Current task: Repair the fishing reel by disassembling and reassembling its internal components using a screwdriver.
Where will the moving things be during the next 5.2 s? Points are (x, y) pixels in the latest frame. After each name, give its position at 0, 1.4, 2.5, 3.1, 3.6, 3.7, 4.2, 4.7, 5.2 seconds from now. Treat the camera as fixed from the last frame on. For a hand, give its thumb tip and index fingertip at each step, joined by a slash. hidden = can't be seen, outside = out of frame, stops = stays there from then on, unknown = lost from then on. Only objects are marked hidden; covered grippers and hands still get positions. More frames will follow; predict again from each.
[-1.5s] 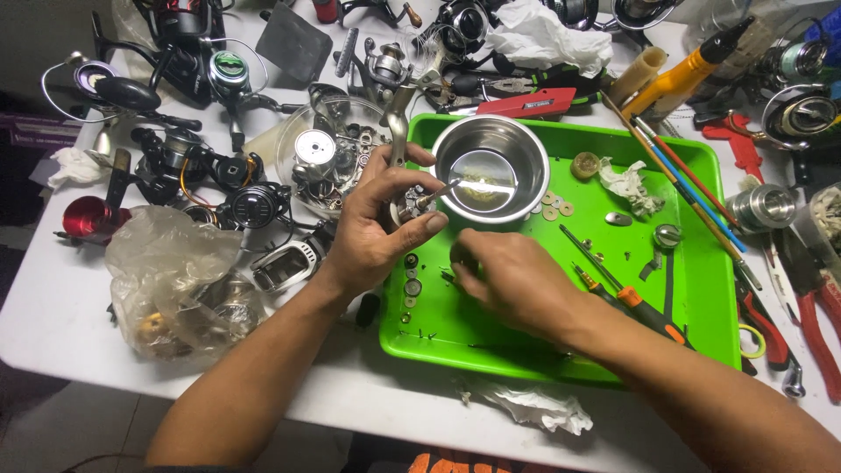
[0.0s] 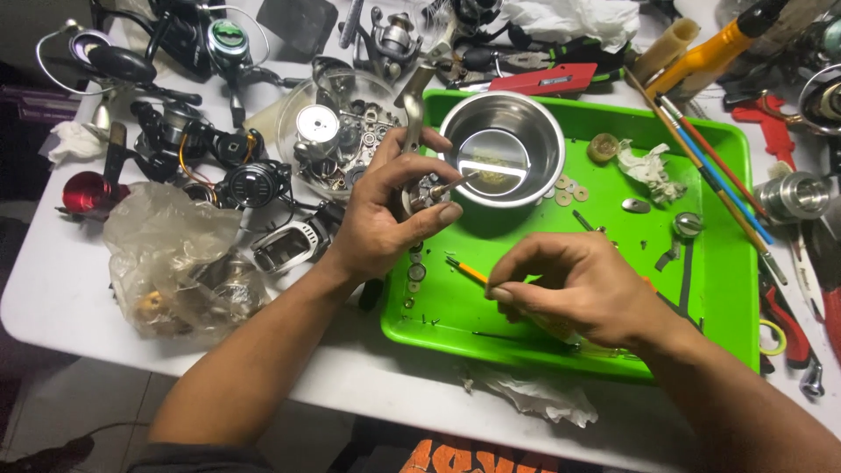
silver fishing reel body: (420, 192) (416, 192) (415, 194) (421, 208) (424, 220) (424, 221) (421, 218) (418, 222) (440, 273)
left hand: (456, 215)/(458, 180) (450, 212)/(452, 177) (447, 210)/(449, 176) (452, 234)/(459, 197) (457, 248)/(465, 209) (459, 249)/(466, 210) (451, 247)/(461, 205) (446, 255)/(457, 218) (460, 316)/(471, 286)
right hand: (501, 300)/(493, 284) (443, 326)/(421, 330) (445, 318)/(440, 308) (453, 313)/(444, 302) (459, 304)/(450, 288) (460, 298)/(450, 286) (448, 296)/(446, 289) (470, 284)/(470, 286) (467, 278)/(461, 280)

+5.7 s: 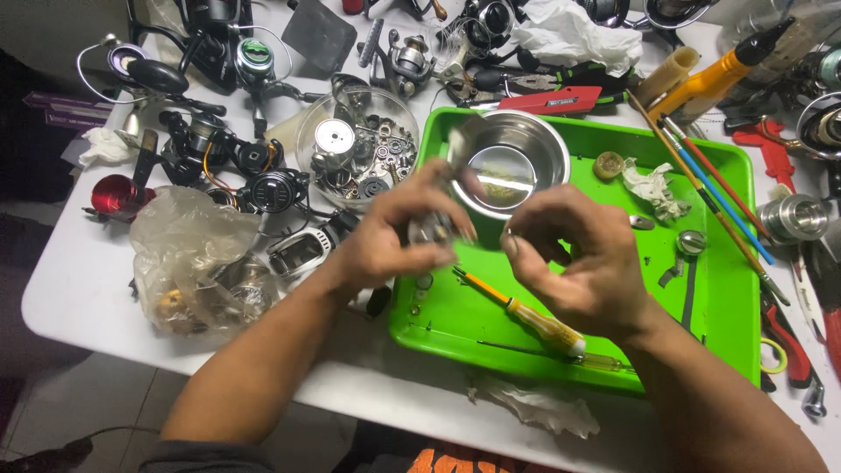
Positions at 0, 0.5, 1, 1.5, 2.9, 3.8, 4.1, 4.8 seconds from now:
silver fishing reel body: (431, 226) (398, 184) (411, 181) (391, 173) (384, 176) (403, 190) (414, 213) (433, 224)
left hand: (451, 256)/(467, 236) (422, 201)/(432, 180) (434, 207)/(442, 181) (413, 194)/(422, 170) (406, 195)/(412, 169) (429, 212)/(435, 186) (441, 241)/(450, 206) (447, 259)/(466, 218)
right hand: (506, 241)/(512, 235) (456, 280)/(460, 269) (465, 322)/(474, 321) (470, 295)/(468, 286) (426, 214)/(431, 219) (471, 293)/(485, 278) (454, 302)/(474, 303) (566, 275)/(593, 263)

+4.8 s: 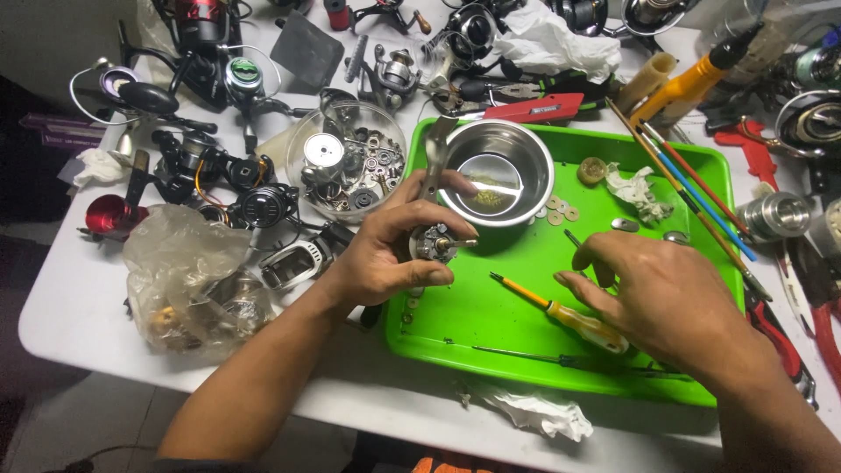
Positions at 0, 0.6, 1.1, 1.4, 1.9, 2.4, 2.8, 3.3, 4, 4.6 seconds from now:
silver fishing reel body: (432, 242) (436, 249) (432, 248) (418, 230) (418, 209) (436, 228) (444, 238) stops
large black and orange screwdriver: (578, 244) (646, 287) (640, 293) (636, 253) (658, 284) (636, 293) (604, 286) (603, 287) (601, 277) (603, 272)
left hand: (447, 276)/(464, 234) (440, 276)/(469, 232) (431, 275)/(466, 241) (423, 256)/(448, 227) (434, 231)/(446, 200) (472, 253)/(471, 210) (472, 258)/(477, 221) stops
right hand: (566, 284)/(593, 271) (625, 291)/(663, 291) (639, 297)/(656, 298) (636, 267)/(626, 239) (678, 299)/(645, 265) (658, 313)/(630, 271) (622, 303)/(604, 272) (625, 300)/(595, 275) (618, 304)/(596, 272) (605, 281)/(599, 253)

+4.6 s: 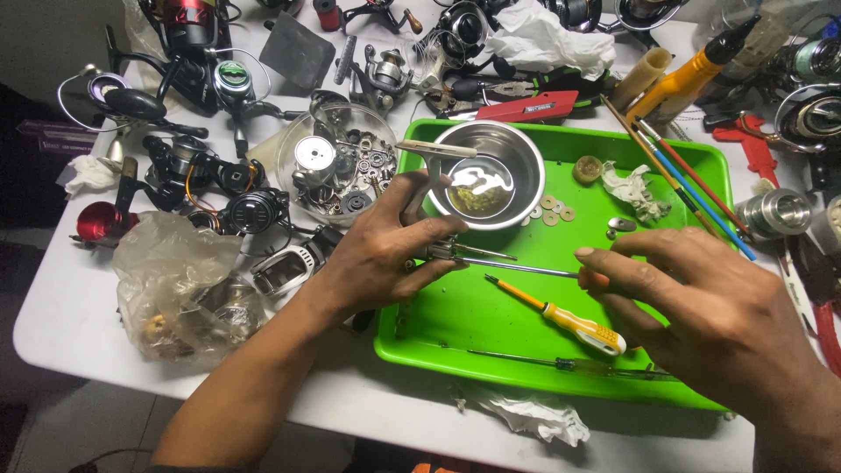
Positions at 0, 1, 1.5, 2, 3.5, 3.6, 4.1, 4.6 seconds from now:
silver fishing reel body: (431, 244) (430, 243) (433, 243) (419, 230) (421, 236) (429, 237) (440, 248) (444, 250)
large black and orange screwdriver: (593, 279) (602, 285) (596, 288) hidden hidden hidden (783, 298) (783, 298)
yellow and white screwdriver: (552, 311) (552, 311) (552, 311) (552, 311) (661, 222) (620, 261) (569, 280) (572, 282)
left hand: (462, 266)/(460, 225) (461, 266)/(461, 225) (461, 267)/(463, 225) (454, 252)/(451, 211) (459, 256)/(456, 209) (464, 260)/(460, 216) (472, 269)/(473, 226) (475, 273)/(474, 230)
right hand: (595, 288)/(588, 260) (634, 290)/(624, 262) (628, 297)/(612, 276) outside (684, 266)/(687, 235) (650, 278)/(650, 255) (595, 298)/(601, 285) (600, 300)/(602, 284)

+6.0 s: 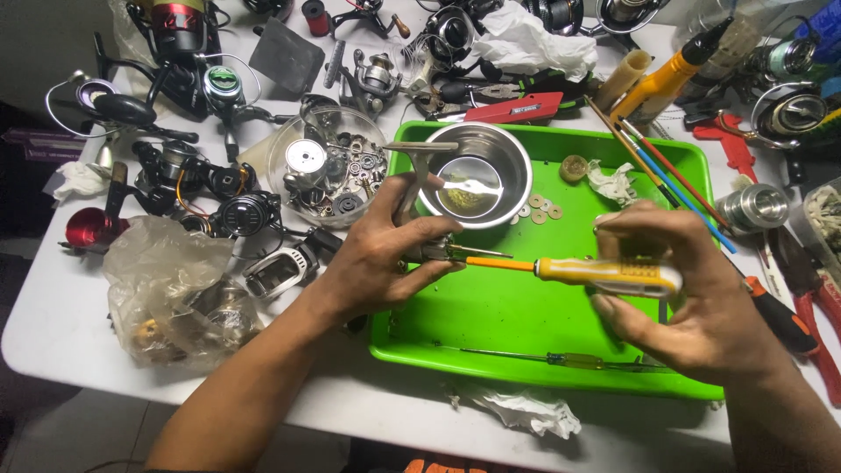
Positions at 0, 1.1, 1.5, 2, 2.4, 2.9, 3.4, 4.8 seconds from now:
silver fishing reel body: (427, 246) (429, 246) (430, 248) (431, 248) (431, 248) (430, 247) (428, 246) (439, 258)
yellow and white screwdriver: (547, 268) (551, 264) (551, 266) (553, 264) (553, 265) (551, 265) (579, 268) (519, 339)
right hand: (600, 299)/(608, 228) (605, 289)/(617, 212) (620, 271)/(605, 220) (602, 286)/(620, 206) (613, 260)/(603, 223) (598, 295)/(616, 212) (641, 292)/(638, 268) (471, 276)/(476, 269)

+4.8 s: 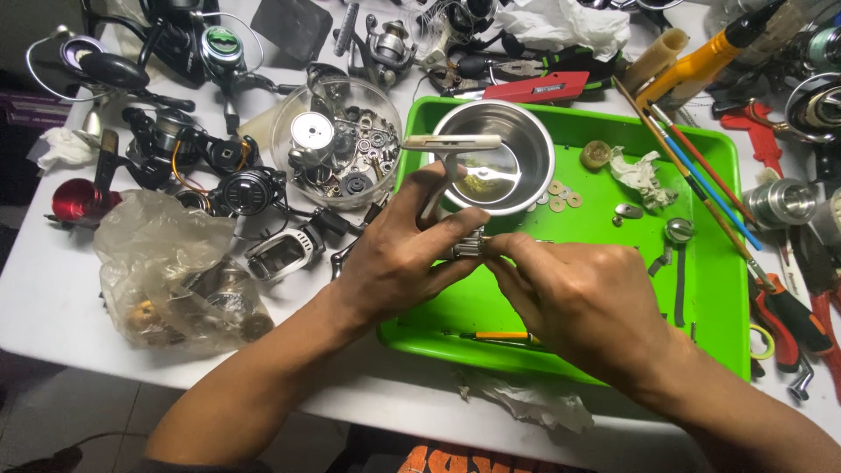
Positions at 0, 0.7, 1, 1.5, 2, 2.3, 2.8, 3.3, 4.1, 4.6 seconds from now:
silver fishing reel body: (456, 242) (430, 215) (435, 222) (445, 235) (462, 252) (482, 263) stops
left hand: (484, 250)/(482, 211) (463, 240)/(465, 199) (452, 247)/(467, 217) (451, 258)/(478, 235) (467, 280)/(496, 253) (483, 286)/(514, 261) (484, 273)/(512, 262) (482, 266)/(510, 259) (488, 263)/(511, 258) (498, 269)/(514, 256)
right hand: (490, 263)/(496, 255) (462, 331)/(459, 322) (520, 283)/(518, 266) (536, 284)/(538, 268) (535, 291)/(541, 254) (511, 297)/(537, 241) (514, 289)/(540, 266) (511, 281)/(518, 272) (515, 279)/(516, 270) (523, 283)/(521, 273)

